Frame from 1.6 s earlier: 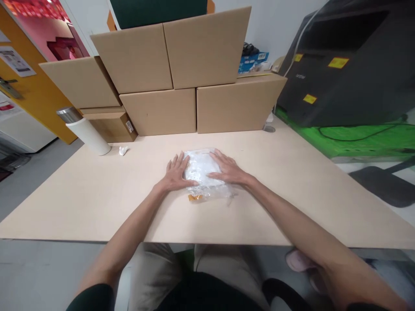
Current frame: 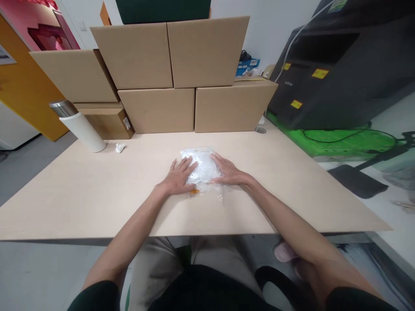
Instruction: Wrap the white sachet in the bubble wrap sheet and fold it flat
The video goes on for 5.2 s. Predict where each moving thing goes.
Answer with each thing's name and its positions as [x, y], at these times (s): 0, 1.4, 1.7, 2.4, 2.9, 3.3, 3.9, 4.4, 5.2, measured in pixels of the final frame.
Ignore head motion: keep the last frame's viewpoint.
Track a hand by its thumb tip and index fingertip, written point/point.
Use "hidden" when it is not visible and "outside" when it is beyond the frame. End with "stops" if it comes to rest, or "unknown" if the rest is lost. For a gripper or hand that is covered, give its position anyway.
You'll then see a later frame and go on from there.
white sachet with yellow circles: [202, 168] [166, 154] [170, 169] [170, 169] [170, 169] [166, 177] [152, 177] [151, 177] [180, 172]
clear bubble wrap sheet: [205, 174] [193, 159] [194, 172] [181, 180] [196, 179] [202, 178] [198, 176] [195, 177] [204, 174]
left hand: [195, 186]/[197, 164] [153, 164]/[154, 166] [154, 184]/[135, 170] [115, 200]/[104, 194] [174, 194]/[170, 187] [147, 180]/[144, 175] [132, 185]/[128, 181] [133, 182]/[132, 183] [175, 172]/[186, 167]
right hand: [210, 184]/[210, 154] [235, 145]/[237, 143] [238, 144]/[240, 144] [229, 148]/[234, 147] [235, 152]/[245, 142] [232, 155]/[241, 146] [230, 151]/[234, 141] [152, 191]/[155, 187] [181, 176]/[174, 179]

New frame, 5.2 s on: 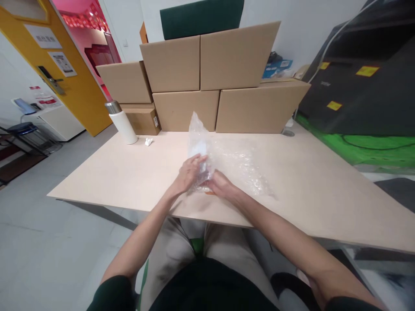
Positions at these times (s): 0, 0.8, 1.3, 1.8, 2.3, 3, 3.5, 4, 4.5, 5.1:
white sachet with yellow circles: [200, 162] [205, 167] [243, 165] [239, 166] [240, 183] [216, 164] stops
clear bubble wrap sheet: [224, 166] [225, 167] [250, 168] [244, 167] [247, 190] [220, 169] stops
left hand: [197, 161]/[207, 159] [195, 162]/[184, 155] [258, 176]/[251, 161] [257, 184]/[250, 169] [216, 154]/[220, 149] [205, 156]/[198, 147] [209, 182]/[205, 151] [208, 186]/[205, 153] [207, 185]/[205, 153] [210, 177]/[206, 153]
right hand: [201, 166]/[194, 169] [209, 157]/[205, 162] [255, 163]/[248, 164] [242, 159]/[247, 160] [246, 172]/[239, 164] [218, 157]/[218, 148] [222, 182]/[219, 152] [225, 186]/[221, 155] [227, 188]/[222, 156] [230, 157]/[236, 150]

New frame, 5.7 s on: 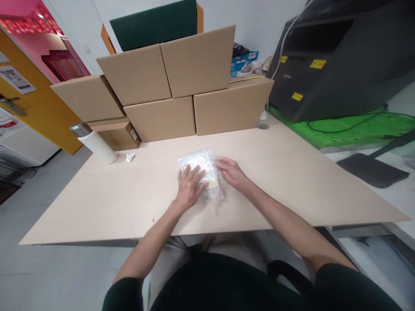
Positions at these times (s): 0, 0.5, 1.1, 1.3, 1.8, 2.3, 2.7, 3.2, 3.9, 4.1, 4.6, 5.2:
white sachet with yellow circles: [199, 171] [191, 177] [178, 186] [178, 186] [178, 186] [178, 186] [156, 185] [155, 186] [150, 181] [173, 180] [181, 179] [210, 166]
clear bubble wrap sheet: [204, 175] [193, 170] [198, 179] [200, 185] [188, 185] [194, 185] [202, 179] [200, 178] [199, 177] [201, 174] [204, 173] [217, 167]
right hand: [215, 163]/[216, 160] [231, 153]/[235, 152] [241, 153]/[242, 153] [241, 156]/[240, 156] [240, 153]/[242, 153] [233, 159]/[237, 151] [241, 160]/[244, 154] [172, 186]/[170, 182] [152, 186]/[154, 186] [182, 171]/[177, 180] [183, 178]/[185, 181] [214, 170]/[212, 176]

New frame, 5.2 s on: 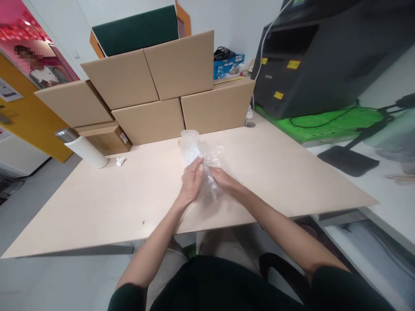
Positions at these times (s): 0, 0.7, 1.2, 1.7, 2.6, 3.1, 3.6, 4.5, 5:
white sachet with yellow circles: [195, 164] [203, 165] [203, 192] [193, 178] [195, 176] [196, 175] [189, 172] stops
clear bubble wrap sheet: [204, 166] [205, 165] [207, 196] [197, 184] [200, 182] [201, 181] [192, 179] stops
left hand: [203, 168]/[204, 160] [215, 180]/[210, 166] [180, 168]/[189, 162] [158, 162]/[180, 158] unknown
right hand: [202, 169]/[200, 175] [200, 159]/[204, 161] [204, 185]/[198, 180] [198, 168]/[196, 163] unknown

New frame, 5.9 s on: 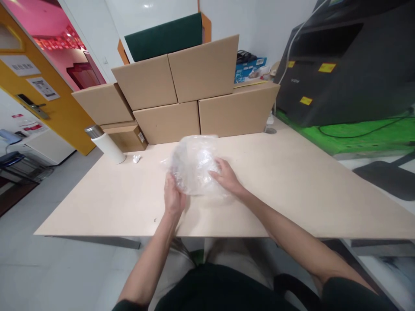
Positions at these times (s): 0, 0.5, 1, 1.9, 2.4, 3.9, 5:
white sachet with yellow circles: [184, 166] [181, 174] [183, 173] [175, 178] [159, 181] [183, 176] [213, 163]
clear bubble wrap sheet: [195, 167] [202, 174] [200, 169] [195, 170] [192, 172] [202, 169] [218, 166]
left hand: [170, 172]/[177, 164] [190, 196]/[178, 178] [150, 183]/[155, 180] [161, 184]/[163, 190] [148, 189]/[147, 193] [169, 171]/[163, 169] [220, 167]/[217, 158]
right hand: [208, 172]/[211, 160] [218, 169]/[219, 163] [224, 167]/[237, 153] [233, 167]/[235, 161] [222, 164]/[221, 155] [184, 170]/[188, 181] [214, 159]/[220, 160]

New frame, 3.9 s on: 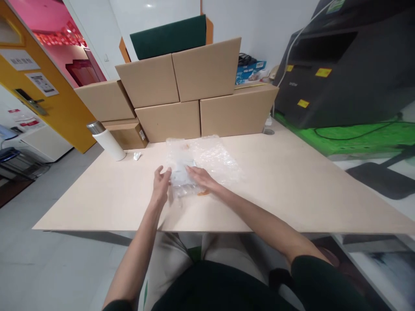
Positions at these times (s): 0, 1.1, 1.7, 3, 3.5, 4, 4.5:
white sachet with yellow circles: [184, 173] [213, 160] [211, 174] [202, 171] stops
clear bubble wrap sheet: [202, 167] [218, 164] [215, 179] [205, 176] [205, 176] [205, 176] [210, 173]
left hand: [170, 167]/[163, 166] [220, 164]/[217, 156] [193, 168]/[191, 160] [195, 190]/[191, 162] [196, 187]/[194, 166] [197, 177]/[189, 159] [214, 183]/[210, 166]
right hand: [185, 167]/[189, 178] [214, 157]/[220, 158] [214, 157]/[217, 161] [208, 193]/[205, 165] [207, 191]/[207, 165] [219, 163]/[220, 154] [220, 165]/[220, 158]

